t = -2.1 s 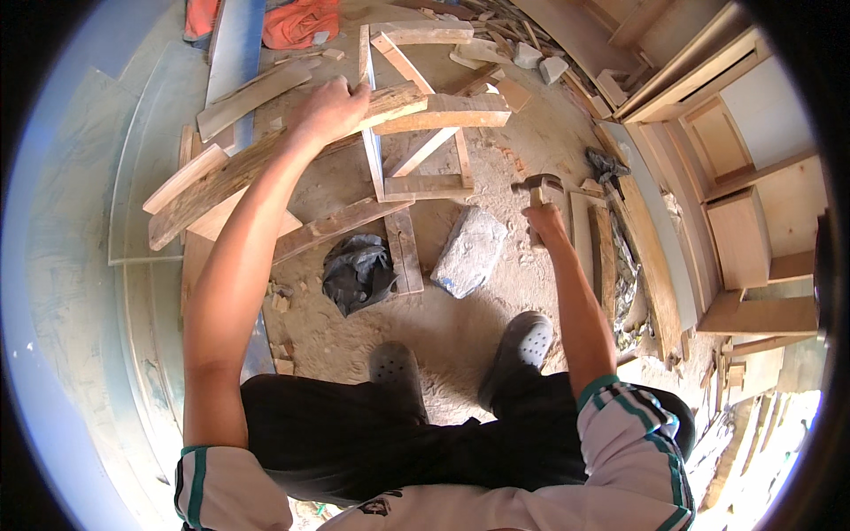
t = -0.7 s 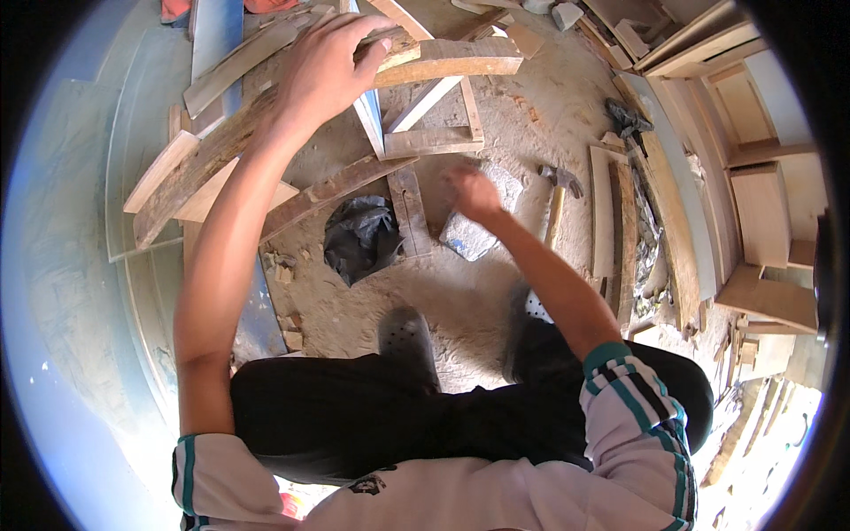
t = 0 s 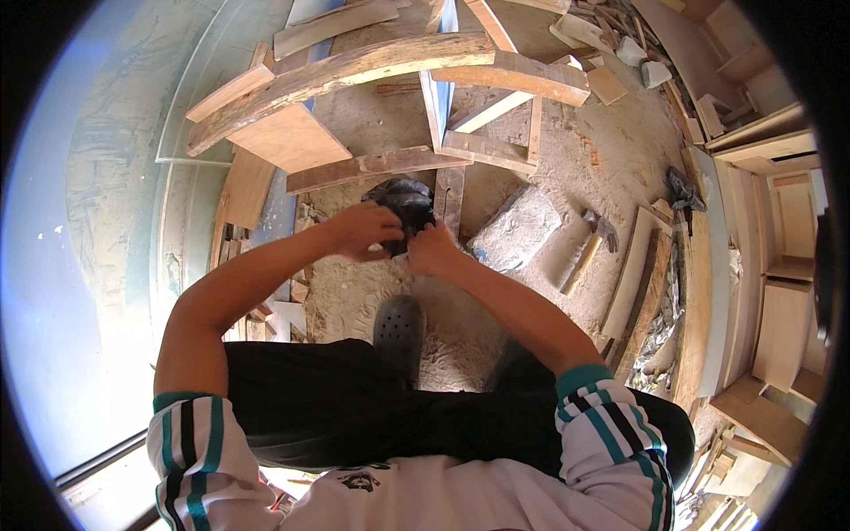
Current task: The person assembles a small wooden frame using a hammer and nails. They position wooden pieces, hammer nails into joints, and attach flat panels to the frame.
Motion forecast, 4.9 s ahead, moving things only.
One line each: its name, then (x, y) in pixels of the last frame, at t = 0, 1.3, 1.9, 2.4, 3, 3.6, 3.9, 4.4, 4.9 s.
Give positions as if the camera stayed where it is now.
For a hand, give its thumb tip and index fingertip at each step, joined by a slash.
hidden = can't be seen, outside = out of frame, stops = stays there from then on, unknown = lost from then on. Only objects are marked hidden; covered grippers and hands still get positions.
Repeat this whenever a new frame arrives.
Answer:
claw hammer with wooden handle: (588, 247) (588, 247) (588, 247) (588, 247) (588, 247) (588, 247) (588, 247) (599, 251) (657, 175)
small metal nail: hidden hidden (482, 26) (449, 32) (455, 28) (451, 24) (451, 24) (453, 21) (449, 29)
left hand: (389, 255)/(397, 234) (407, 236)/(397, 227) (420, 22)/(421, 10) (433, 31)/(432, 27) (453, 35)/(451, 30) stops
right hand: (408, 255)/(418, 249) (437, 199)/(433, 185) (487, 25)/(486, 20) (457, 28)/(455, 23) (464, 25)/(454, 15) (654, 124)/(659, 121) (608, 256)/(617, 267) (589, 243)/(602, 246) (656, 166)/(656, 179)

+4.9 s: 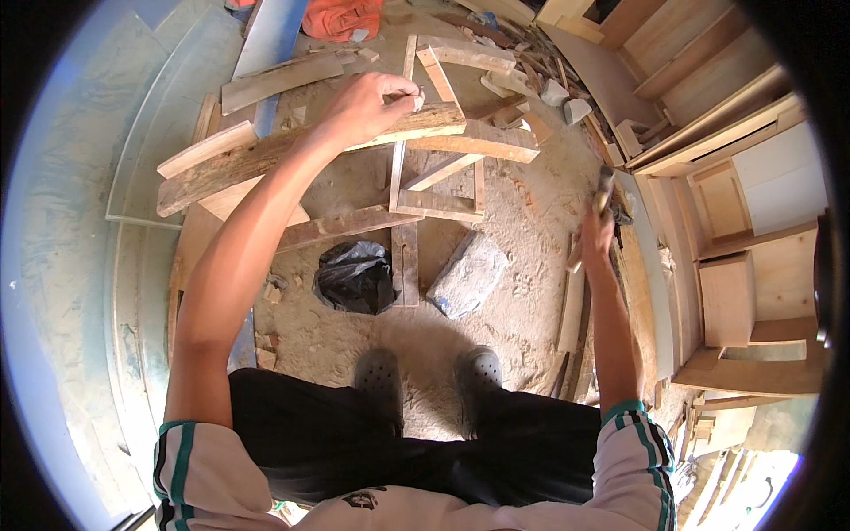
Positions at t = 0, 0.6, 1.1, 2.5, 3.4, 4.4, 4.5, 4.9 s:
claw hammer with wooden handle: (598, 212) (524, 79) (476, 91) (477, 89) (473, 75) outside outside outside
left hand: (422, 102)/(415, 97) (429, 106)/(425, 97) (424, 104)/(422, 96) (419, 103)/(411, 94) (425, 111)/(417, 110) (412, 161)/(377, 122) (411, 164)/(375, 133) (406, 163)/(380, 134)
right hand: (589, 200)/(589, 209) (509, 90)/(524, 75) (468, 97)/(496, 79) (464, 86)/(476, 70) (457, 96)/(484, 74) (468, 91)/(482, 89) (464, 99)/(479, 95) (467, 80)/(480, 73)

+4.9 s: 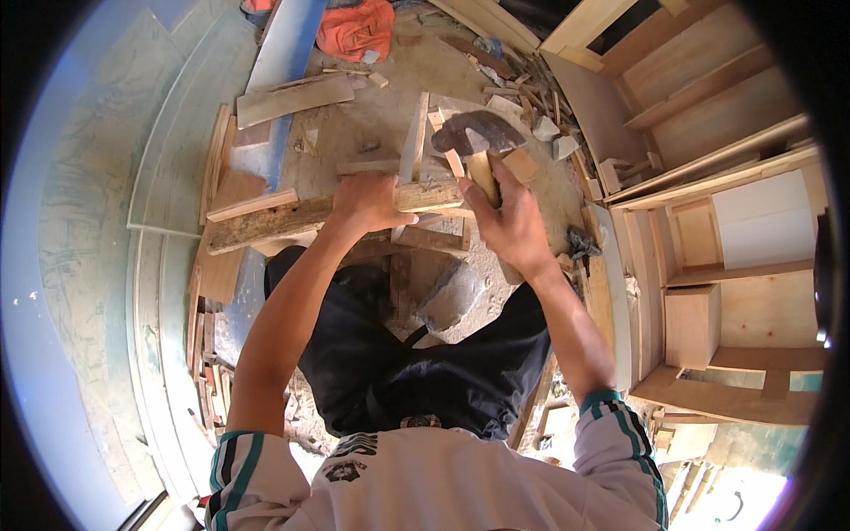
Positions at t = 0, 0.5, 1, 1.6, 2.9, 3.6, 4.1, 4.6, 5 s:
claw hammer with wooden handle: (482, 173) (490, 168) (498, 173) (465, 204) (466, 203) (520, 193) (476, 202) stops
wooden frame with curved planks: (369, 207) (370, 205) (373, 203) (372, 205) (377, 204) (374, 203) (381, 202) stops
left hand: (409, 219)/(388, 190) (408, 219)/(389, 191) (406, 216)/(392, 192) (399, 215)/(393, 188) (397, 212)/(394, 193) (399, 209)/(396, 192) stops
right hand: (464, 189)/(475, 172) (468, 185)/(481, 173) (469, 191)/(489, 168) (459, 214)/(474, 191) (457, 213)/(473, 195) (485, 198)/(493, 191) (473, 202)/(488, 192) (464, 205)/(478, 194) (469, 202)/(480, 195)

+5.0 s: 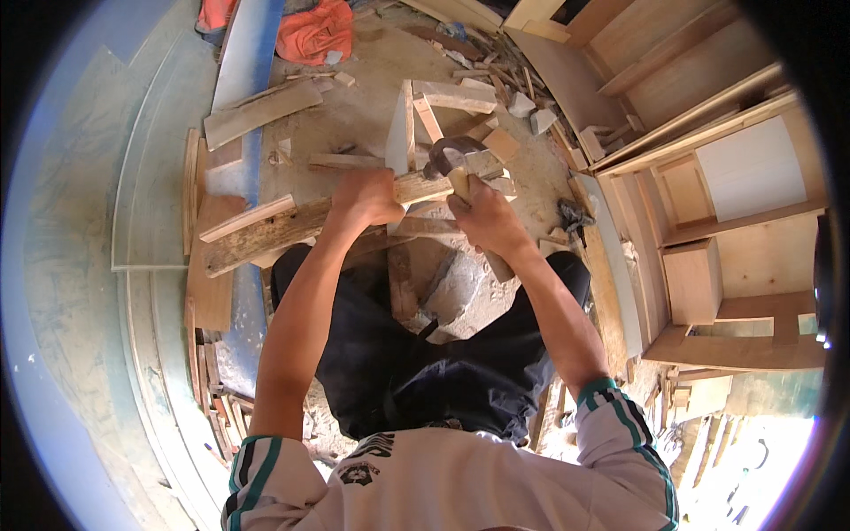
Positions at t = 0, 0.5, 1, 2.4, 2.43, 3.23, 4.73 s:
claw hammer with wooden handle: (462, 185) (476, 172) (472, 192) (497, 273) (495, 276) (505, 288) (505, 288)
left hand: (384, 204)/(381, 192) (383, 205)/(379, 193) (387, 204)/(379, 189) (421, 199)/(420, 175) (419, 199)/(418, 176) (407, 211)/(360, 179) (399, 218)/(372, 176)
right hand: (456, 192)/(466, 183) (461, 185)/(471, 181) (452, 191)/(463, 181) (490, 271)/(493, 264) (487, 275)/(490, 265) (457, 205)/(472, 180) (366, 306)/(364, 307)

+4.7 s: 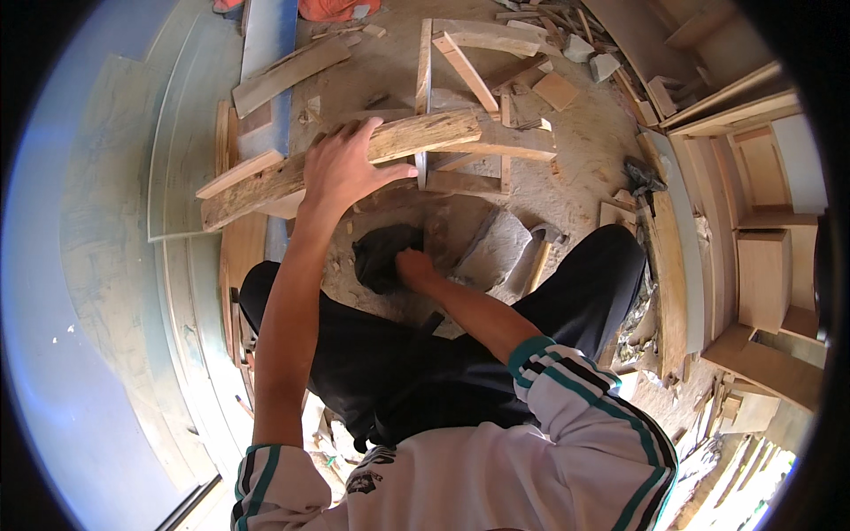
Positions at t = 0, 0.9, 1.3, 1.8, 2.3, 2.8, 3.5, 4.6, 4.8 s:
claw hammer with wooden handle: (542, 255) (542, 255) (542, 255) (542, 255) (542, 255) (542, 255) (542, 255) (604, 152) (553, 120)
wooden frame with curved planks: (369, 146) (366, 156) (383, 147) stops
small metal nail: hidden hidden (577, 131) (484, 102) (453, 110) (456, 112) (469, 110) (455, 114) (455, 114)
left hand: (412, 167)/(379, 122) (377, 174)/(355, 138) (429, 133)/(425, 112) (421, 123)/(426, 114) (426, 125)/(425, 117) (444, 124)/(439, 119) (458, 120)/(452, 116) stops
right hand: (404, 265)/(403, 265) (533, 177)/(528, 158) (544, 139)/(532, 131) (473, 109)/(469, 105) (454, 119)/(449, 113) (466, 126)/(448, 110) (575, 228)/(579, 237) (596, 140)/(588, 150) (538, 121)/(540, 135)

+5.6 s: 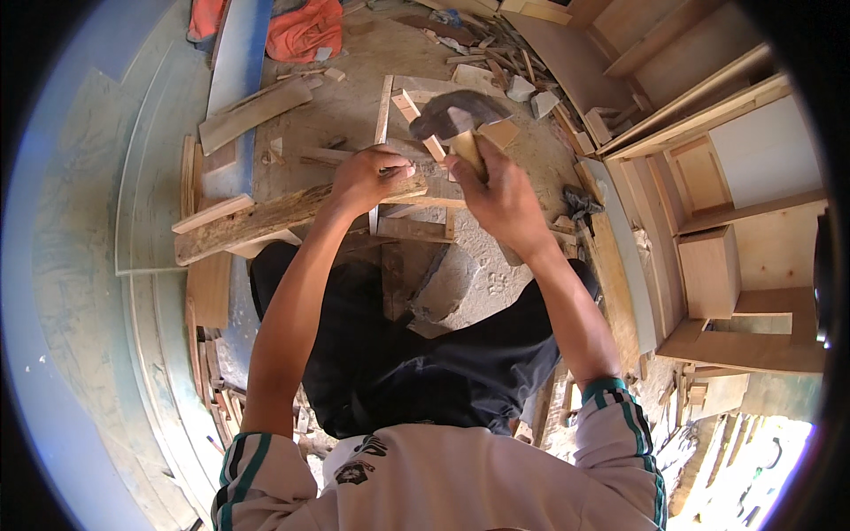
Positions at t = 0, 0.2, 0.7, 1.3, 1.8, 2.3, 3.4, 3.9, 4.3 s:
claw hammer with wooden handle: (466, 150) (463, 154) (462, 154) (453, 163) (457, 159) (470, 138) (484, 159) (462, 183) (463, 183)
left hand: (412, 171)/(404, 165) (412, 171)/(405, 166) (409, 171)/(403, 166) (361, 157)/(340, 180) (361, 159)/(341, 184) (358, 161)/(339, 185) (363, 155)/(345, 176) stops
right hand: (454, 165)/(464, 162) (452, 167)/(466, 159) (446, 169)/(460, 161) (445, 173)/(458, 164) (451, 170)/(463, 167) (455, 149)/(470, 139) (466, 169)/(477, 165) (464, 182)/(475, 174) (463, 180)/(477, 166)

